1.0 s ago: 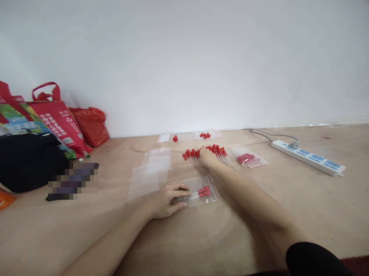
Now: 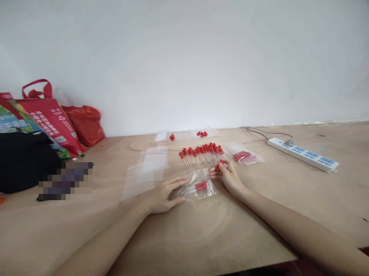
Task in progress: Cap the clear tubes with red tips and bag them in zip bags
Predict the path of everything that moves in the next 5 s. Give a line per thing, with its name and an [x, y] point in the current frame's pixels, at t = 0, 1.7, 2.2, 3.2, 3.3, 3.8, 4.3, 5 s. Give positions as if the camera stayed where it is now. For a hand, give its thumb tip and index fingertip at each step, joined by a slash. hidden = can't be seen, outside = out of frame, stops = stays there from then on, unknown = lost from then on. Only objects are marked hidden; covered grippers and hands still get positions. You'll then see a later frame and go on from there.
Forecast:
clear tube with red tip: hidden hidden [221, 163] [195, 182] [195, 182] hidden hidden hidden
clear tube with red tip: hidden hidden hidden hidden hidden hidden [222, 162] [205, 173]
right hand: [218, 162]/[222, 161] [195, 155]/[195, 149] [221, 160]/[227, 152] [204, 170]/[204, 174] [206, 166]/[205, 167] [194, 158]/[194, 152] [221, 161]/[228, 147] [208, 171]/[215, 168]

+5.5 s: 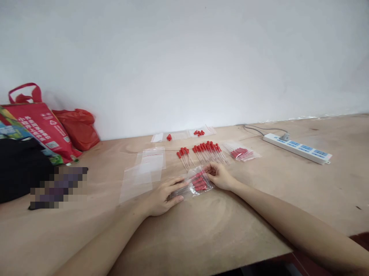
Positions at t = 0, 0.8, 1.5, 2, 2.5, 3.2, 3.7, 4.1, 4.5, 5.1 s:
clear zip bag: [192, 182] [191, 184] [191, 186] [218, 167] [240, 151] stops
clear zip bag: [136, 184] [136, 184] [136, 184] [136, 184] [135, 183] [181, 184] [178, 184] stops
left hand: [182, 198]/[190, 184] [181, 198]/[189, 184] [183, 201]/[191, 188] [161, 175]/[157, 165] [148, 178]/[137, 176] [174, 189]/[175, 174] [180, 197]/[185, 184] stops

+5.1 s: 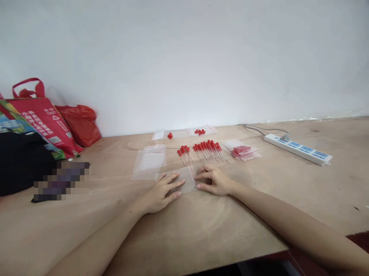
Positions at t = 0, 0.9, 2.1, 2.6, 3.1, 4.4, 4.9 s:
clear zip bag: [178, 181] [179, 181] [185, 183] [187, 182] [186, 181] [186, 183] [189, 181]
clear tube with red tip: hidden hidden hidden [196, 152] [207, 156] [190, 186] [192, 187]
left hand: [180, 194]/[185, 182] [180, 194]/[188, 185] [176, 192]/[186, 187] [177, 193]/[187, 190] [177, 193]/[187, 190] [180, 192]/[187, 177] [179, 195]/[186, 186]
right hand: [198, 189]/[194, 180] [195, 195]/[186, 187] [201, 202]/[192, 193] [190, 154]/[192, 148] [207, 153]/[212, 139] [198, 184]/[203, 182] [208, 163]/[206, 164]

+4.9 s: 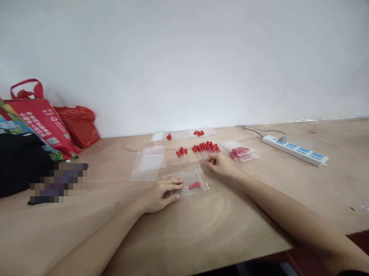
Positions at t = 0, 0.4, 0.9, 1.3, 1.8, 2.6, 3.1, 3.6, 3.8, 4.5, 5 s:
clear tube with red tip: hidden hidden hidden [217, 163] [198, 178] [191, 185] [191, 185] [191, 185] [191, 185] hidden hidden
clear tube with red tip: hidden hidden hidden hidden hidden hidden [211, 147] [217, 163] [209, 169] [193, 182] [190, 182]
left hand: [178, 197]/[185, 188] [179, 198]/[186, 188] [179, 196]/[188, 188] [180, 196]/[188, 186] [179, 197]/[186, 181] [179, 195]/[186, 186] [180, 198]/[186, 188] [180, 198]/[188, 188] [180, 198]/[188, 187] [179, 197]/[185, 178] [180, 198]/[189, 190]
right hand: [207, 164]/[205, 166] [201, 153]/[201, 149] unknown

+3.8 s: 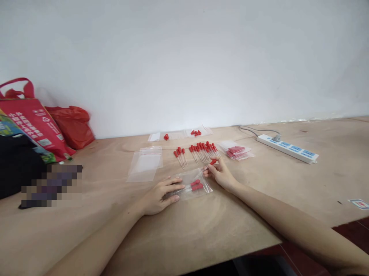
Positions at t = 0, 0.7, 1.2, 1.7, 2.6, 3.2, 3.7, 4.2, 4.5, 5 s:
clear tube with red tip: [206, 168] [190, 181] [188, 182] [188, 182] hidden hidden hidden hidden hidden hidden
clear tube with red tip: hidden hidden hidden [211, 149] [189, 181] [187, 180] [187, 180] [187, 180] hidden hidden
left hand: [178, 197]/[185, 187] [177, 196]/[183, 178] [178, 197]/[187, 189] [178, 198]/[186, 186] [177, 197]/[184, 181] [177, 197]/[186, 188] [176, 198]/[185, 188] [176, 197]/[184, 189] [176, 197]/[185, 186] [176, 196]/[185, 184]
right hand: [206, 165]/[211, 160] [196, 178]/[199, 177] [212, 154]/[211, 152] [210, 150]/[212, 142] [199, 179]/[201, 178] [208, 163]/[208, 163] [212, 154]/[213, 150] [211, 155]/[215, 144] [208, 162]/[214, 157] [216, 159]/[222, 153]

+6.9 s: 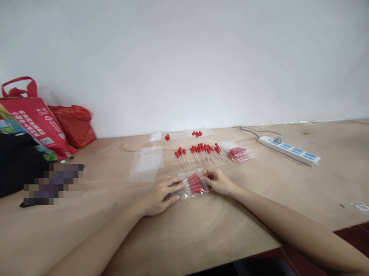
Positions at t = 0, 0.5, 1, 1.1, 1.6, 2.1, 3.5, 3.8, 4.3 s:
clear zip bag: [189, 185] [196, 192] [234, 151] [234, 151] [238, 152] stops
clear zip bag: [142, 167] [142, 167] [143, 167] [144, 169] [170, 180] [180, 189] [186, 188] stops
clear tube with red tip: hidden hidden hidden hidden hidden [218, 150] [198, 178] [190, 190] [187, 193]
left hand: [177, 197]/[187, 185] [180, 201]/[191, 188] [154, 173]/[149, 163] [156, 174]/[152, 167] [173, 194]/[174, 195] [181, 201]/[186, 189] [180, 198]/[185, 182] stops
right hand: [199, 179]/[201, 182] [196, 179]/[203, 180] [246, 143]/[244, 147] [246, 146]/[246, 148] [219, 150]/[218, 150] [216, 149]/[219, 148] [203, 174]/[206, 173] [197, 190]/[196, 188] [218, 158]/[217, 158]

